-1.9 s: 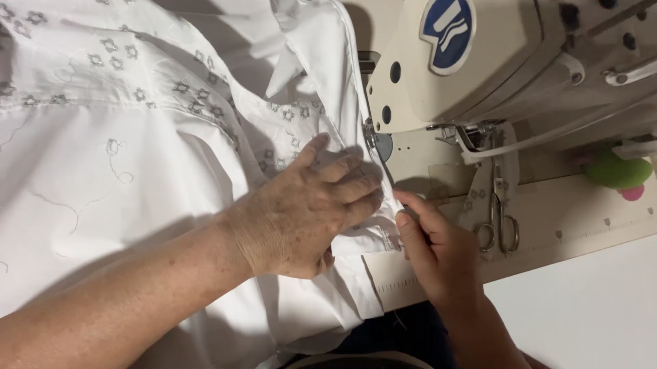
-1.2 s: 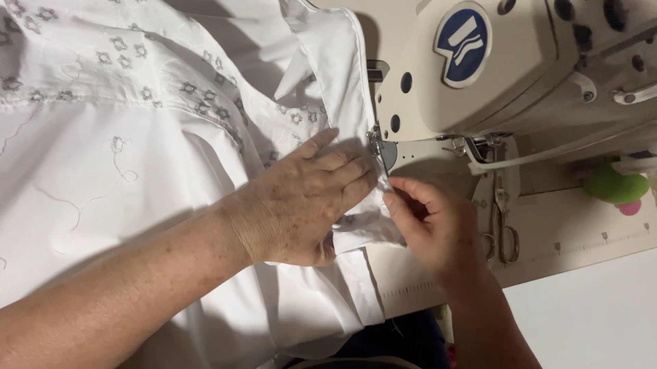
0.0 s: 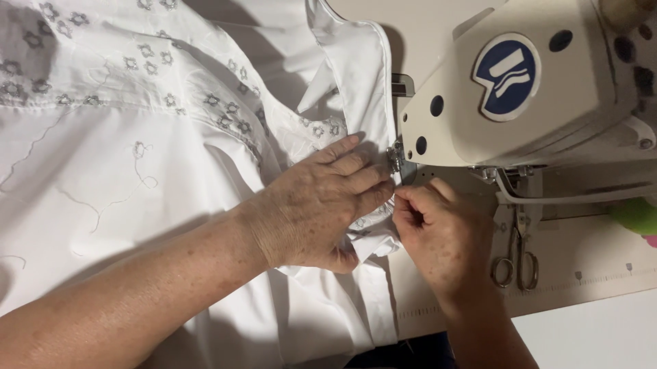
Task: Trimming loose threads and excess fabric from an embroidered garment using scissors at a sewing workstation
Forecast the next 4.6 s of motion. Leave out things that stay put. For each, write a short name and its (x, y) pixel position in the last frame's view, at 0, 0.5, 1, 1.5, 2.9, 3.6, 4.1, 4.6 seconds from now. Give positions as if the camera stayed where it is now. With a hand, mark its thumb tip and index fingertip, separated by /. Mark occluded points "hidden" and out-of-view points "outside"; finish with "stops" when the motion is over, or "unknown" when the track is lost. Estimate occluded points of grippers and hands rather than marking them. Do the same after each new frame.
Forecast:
left hand: (358, 261)/(393, 184) (354, 260)/(391, 183) (354, 251)/(391, 182) (355, 255)/(392, 182) (374, 208)/(379, 216) (368, 293)/(407, 221) (359, 274)/(407, 220) (365, 268)/(406, 222)
right hand: (404, 193)/(400, 196) (392, 204)/(393, 192) (393, 201)/(397, 186) (397, 211)/(399, 186) (408, 226)/(407, 205) (390, 247)/(405, 234) (422, 210)/(413, 197) (420, 200)/(415, 191)

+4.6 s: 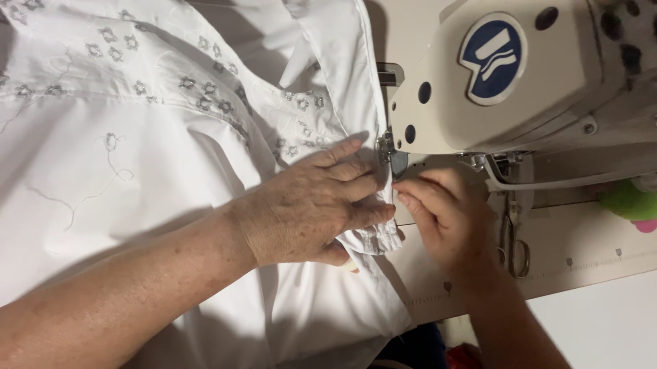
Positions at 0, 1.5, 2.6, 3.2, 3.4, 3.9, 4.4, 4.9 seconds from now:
left hand: (350, 261)/(392, 213) (339, 261)/(379, 215) (344, 259)/(384, 205) (351, 255)/(390, 199) (352, 257)/(391, 195) (350, 245)/(390, 187) (347, 248)/(389, 187) (348, 244)/(388, 178)
right hand: (404, 191)/(400, 182) (378, 177)/(391, 196) (434, 189)/(407, 165) (426, 182)/(395, 163) (428, 186)/(393, 164) (439, 195)/(396, 166) (436, 190)/(397, 197) (433, 182)/(397, 188)

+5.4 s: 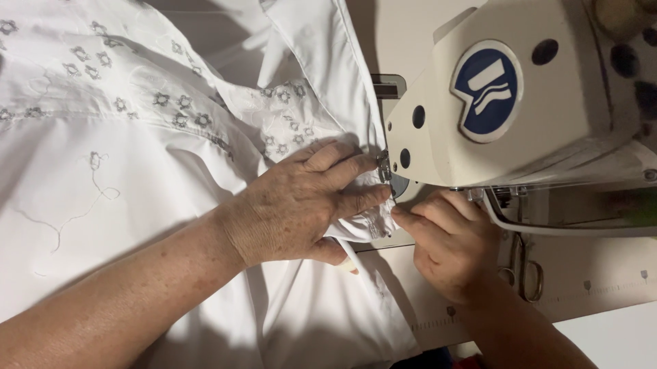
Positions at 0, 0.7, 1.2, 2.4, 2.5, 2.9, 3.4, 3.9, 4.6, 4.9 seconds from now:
white embroidered garment: (195, 168) (196, 170) (194, 169) (194, 165) (193, 166) (193, 165) (195, 165) (191, 165) (171, 166) (151, 169)
left hand: (342, 260)/(385, 192) (341, 247)/(377, 229) (344, 228)/(369, 215) (342, 227)/(383, 193) (344, 223)/(382, 192) (343, 222)/(381, 188) (342, 219)/(378, 179) (339, 207)/(372, 166) (331, 199)/(350, 152) (342, 214)/(357, 121)
right hand: (433, 208)/(395, 211) (419, 203)/(392, 210) (433, 201)/(388, 198) (429, 200)/(388, 193) (438, 203)/(390, 194) (429, 198)/(389, 187) (428, 205)/(393, 179) (456, 207)/(431, 182) (519, 295)/(535, 257) (519, 291)/(532, 234)

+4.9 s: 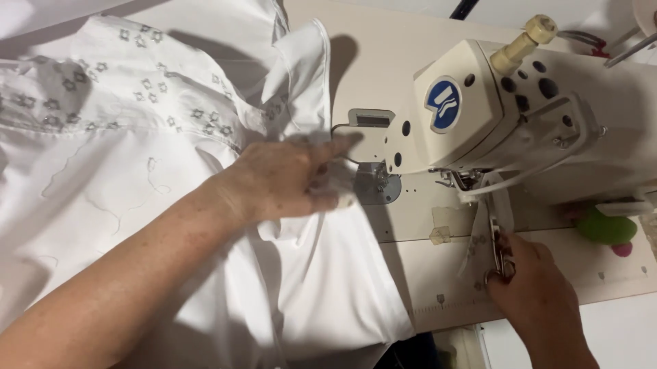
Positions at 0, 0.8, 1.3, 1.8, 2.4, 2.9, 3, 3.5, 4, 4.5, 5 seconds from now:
white embroidered garment: (210, 167) (198, 173) (195, 175) (194, 176) (192, 175) (174, 189) (175, 190) (174, 190) (172, 189) (174, 206) (176, 299)
metal scissors: (497, 241) (493, 238) (431, 294) (392, 251) (392, 251) (427, 285) (423, 288) (414, 283) (430, 294) (501, 252) (502, 252)
left hand: (353, 201)/(361, 138) (341, 197)/(338, 191) (336, 189)/(326, 189) (335, 191)/(325, 189) (337, 197)/(322, 190) (357, 222)/(322, 210) (357, 225)/(324, 213) (359, 225)/(324, 213) (357, 227)/(321, 212) (363, 339)/(352, 328) outside
right hand: (496, 281)/(502, 234) (495, 281)/(497, 235) (427, 315)/(419, 279) (394, 270)/(383, 250) (391, 274)/(384, 249) (416, 315)/(442, 286) (411, 316)/(440, 286) (410, 308)/(431, 283) (420, 316)/(439, 298) (502, 292)/(516, 265) (520, 284)/(515, 252)

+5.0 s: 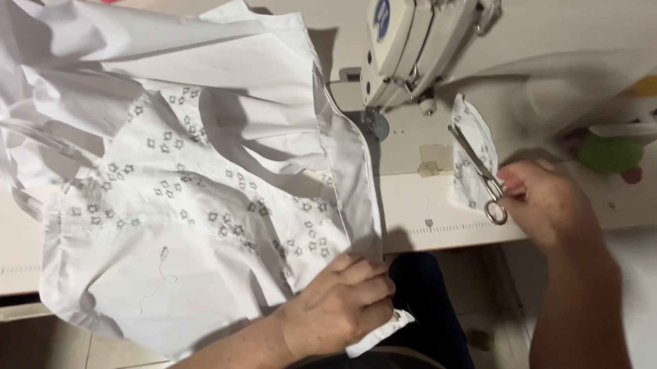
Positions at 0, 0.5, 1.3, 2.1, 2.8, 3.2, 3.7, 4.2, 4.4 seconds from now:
white embroidered garment: (195, 184) (233, 203) (229, 194) (205, 181) (207, 199) (199, 199) (192, 174) (183, 176) (184, 179)
left hand: (398, 303)/(386, 310) (410, 347)/(414, 332) (392, 262)/(393, 270) (353, 260)/(331, 255) (363, 271)/(360, 264) (336, 177)/(367, 155) (352, 155)/(352, 161) (349, 146)/(351, 153) (347, 145)/(349, 153)
right hand: (506, 205)/(501, 178) (400, 234)/(400, 231) (409, 237)/(405, 234) (379, 278)/(384, 237) (387, 266)/(396, 259) (372, 289)/(395, 295) (503, 213)/(505, 190) (500, 224)/(499, 166) (494, 221)/(495, 172)

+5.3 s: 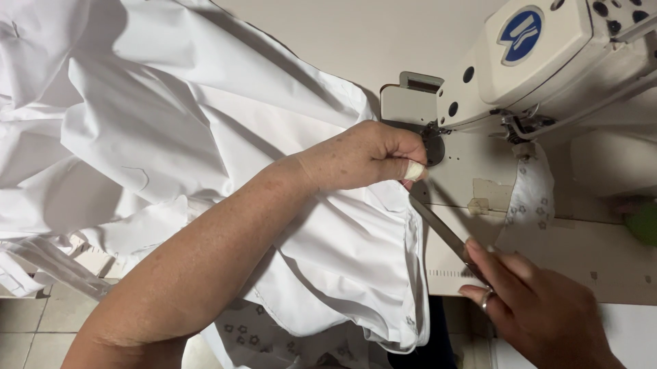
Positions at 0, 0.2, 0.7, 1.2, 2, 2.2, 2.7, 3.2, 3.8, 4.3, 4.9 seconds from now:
metal scissors: (459, 249) (452, 249) (452, 246) (453, 241) (421, 276) (418, 271) (410, 266) (408, 264) (427, 272) (427, 260) (427, 257)
right hand: (468, 286)/(474, 245) (464, 284)/(466, 240) (470, 284)/(468, 239) (480, 271)/(468, 235) (444, 341)/(430, 274) (433, 336)/(425, 268) (423, 325)/(416, 263) (418, 320)/(415, 260) (414, 321)/(435, 260) (433, 303)/(443, 255) (432, 306)/(443, 250)

